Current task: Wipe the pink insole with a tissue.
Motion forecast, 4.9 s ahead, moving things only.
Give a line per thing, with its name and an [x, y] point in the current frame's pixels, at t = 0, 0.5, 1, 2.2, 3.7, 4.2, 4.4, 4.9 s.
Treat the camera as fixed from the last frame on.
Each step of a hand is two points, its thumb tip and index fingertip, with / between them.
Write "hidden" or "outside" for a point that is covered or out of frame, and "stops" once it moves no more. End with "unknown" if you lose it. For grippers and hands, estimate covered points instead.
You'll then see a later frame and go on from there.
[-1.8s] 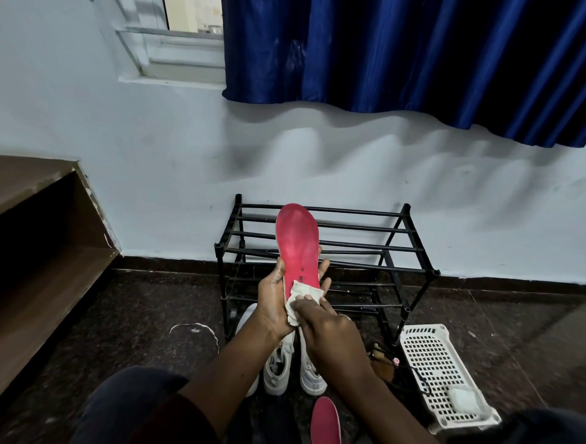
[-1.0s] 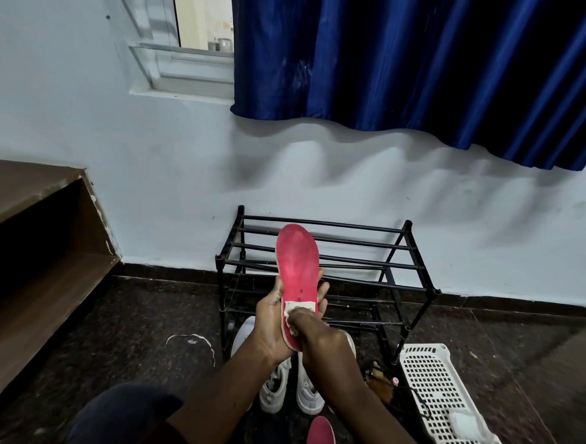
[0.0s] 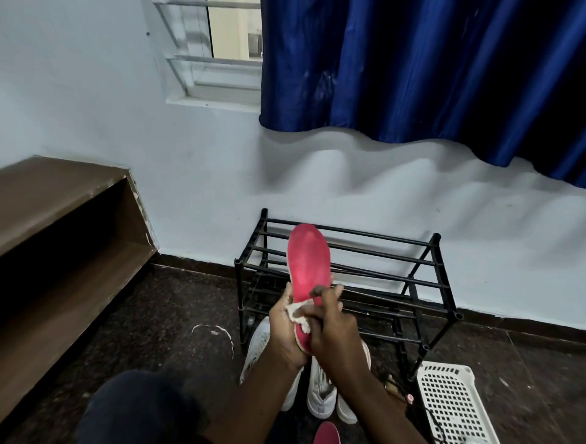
pink insole: [309, 279] [322, 277] [316, 279] [319, 276] [331, 286] [331, 277] stops
white tissue: [299, 313] [316, 304] [315, 318] [314, 315] [343, 260] [345, 276] [351, 254] [345, 283]
left hand: [302, 279]/[334, 282] [310, 270]/[345, 279] [303, 267]/[340, 276] [302, 265]/[341, 272] [331, 288]/[342, 279] [338, 288]/[340, 275] [342, 291]/[344, 280] [341, 286]/[343, 275]
right hand: [309, 317]/[304, 292] [324, 300]/[318, 276] [323, 325]/[320, 298] [326, 320]/[318, 295] [353, 266]/[348, 249] [352, 275]/[352, 262] [352, 251]/[350, 242] [346, 285]/[350, 273]

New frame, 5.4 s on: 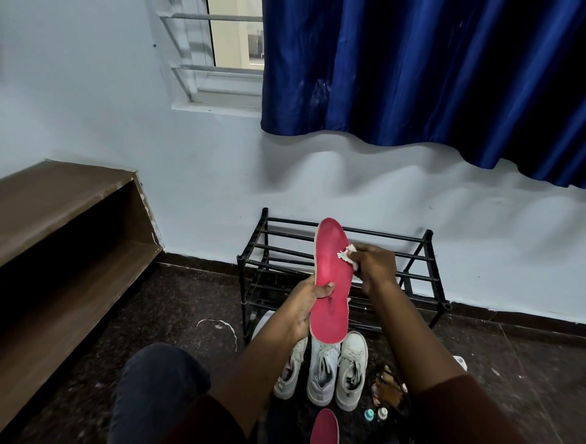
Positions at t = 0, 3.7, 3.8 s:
pink insole: [331, 278] hidden [316, 326]
white tissue: [347, 255] [303, 319] [302, 319]
right hand: [345, 257]/[346, 249] [321, 324]/[303, 325] [317, 326]/[302, 327]

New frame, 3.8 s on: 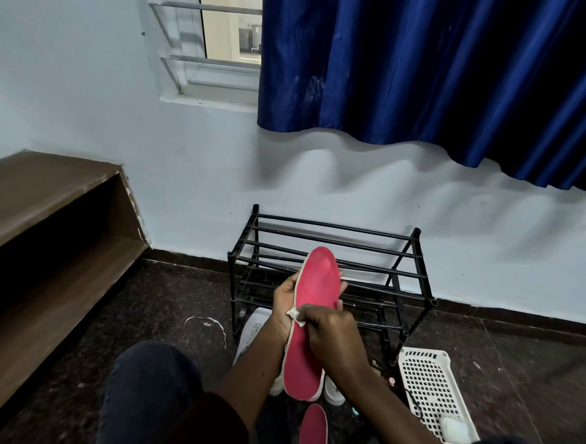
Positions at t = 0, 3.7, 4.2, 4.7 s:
pink insole: [309, 322] hidden hidden [297, 338]
white tissue: [295, 315] [319, 268] [321, 263] [297, 315]
right hand: [310, 322]/[296, 323] [330, 282]/[322, 283] [331, 277]/[323, 269] [306, 337]/[292, 317]

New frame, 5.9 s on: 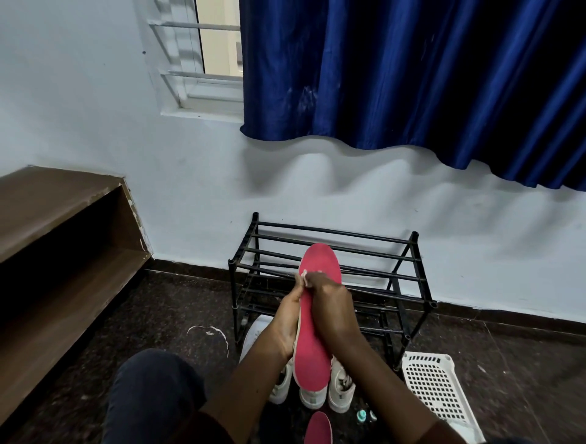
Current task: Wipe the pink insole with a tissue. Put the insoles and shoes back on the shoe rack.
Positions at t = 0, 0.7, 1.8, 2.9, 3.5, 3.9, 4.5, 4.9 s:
pink insole: [310, 319] [302, 294] [318, 376] outside outside stops
white tissue: [305, 277] [296, 327] [331, 396] outside [462, 439] [460, 443] [465, 436] [465, 436]
black insole: hidden hidden hidden [244, 437] [244, 437] [244, 437] [244, 437] outside
black insole: hidden hidden hidden [277, 439] [277, 439] [277, 439] [277, 439] outside
left hand: [299, 272]/[326, 282] [284, 271]/[314, 275] [304, 346]/[325, 364] outside [435, 431]/[441, 423] [429, 426]/[434, 421] outside outside
right hand: [309, 280]/[306, 285] [291, 349]/[288, 334] [332, 401]/[326, 390] outside [469, 443]/[466, 435] outside/[463, 439] outside outside

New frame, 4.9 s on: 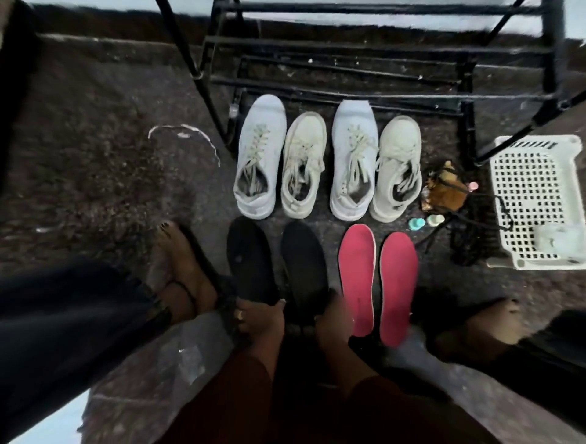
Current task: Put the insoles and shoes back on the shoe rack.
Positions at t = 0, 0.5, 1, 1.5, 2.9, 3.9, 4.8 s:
pink insole: [397, 287] [397, 287] [397, 287] [397, 287] [399, 279] [484, 29] [479, 42]
pink insole: [358, 277] [358, 277] [358, 277] [358, 277] [343, 270] [415, 14] [414, 32]
black insole: [252, 267] [239, 262] [272, 34] [265, 13] [267, 29] stops
black insole: [305, 273] [310, 275] [350, 70] [340, 23] [349, 18] stops
left hand: [285, 299]/[241, 302] [282, 297]/[234, 304] [302, 84]/[246, 77] [293, 48]/[229, 31] [368, 301]/[330, 289] [454, 23]/[410, 25] [286, 218]/[261, 190]
right hand: [320, 315]/[337, 299] [337, 316]/[334, 300] [362, 112]/[364, 118] [347, 59]/[357, 66] [371, 306]/[403, 307] [450, 49]/[507, 43] [344, 218]/[362, 190]

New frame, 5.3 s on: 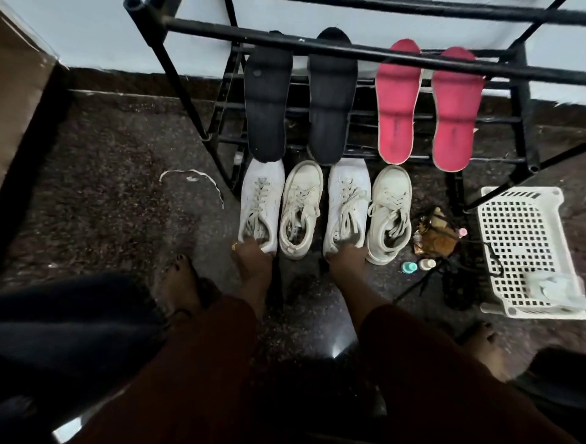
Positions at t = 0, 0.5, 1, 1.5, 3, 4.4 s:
white sneaker: [261, 207] [254, 269] [223, 216] outside outside outside
white sneaker: [347, 207] [339, 272] [365, 210] outside outside outside
cream sneaker: [300, 209] [300, 209] [300, 209] [300, 209] [299, 209] [324, 280]
cream sneaker: [389, 214] [389, 214] [389, 214] [389, 214] [392, 214] [384, 291]
left hand: [271, 254]/[255, 244] [284, 319]/[276, 316] [288, 322]/[279, 316] outside [317, 257]/[298, 232] [360, 370]/[343, 356]
right hand: [334, 253]/[348, 247] [319, 329]/[324, 329] [318, 350]/[309, 350] outside [377, 256]/[386, 232] [343, 349]/[363, 338]

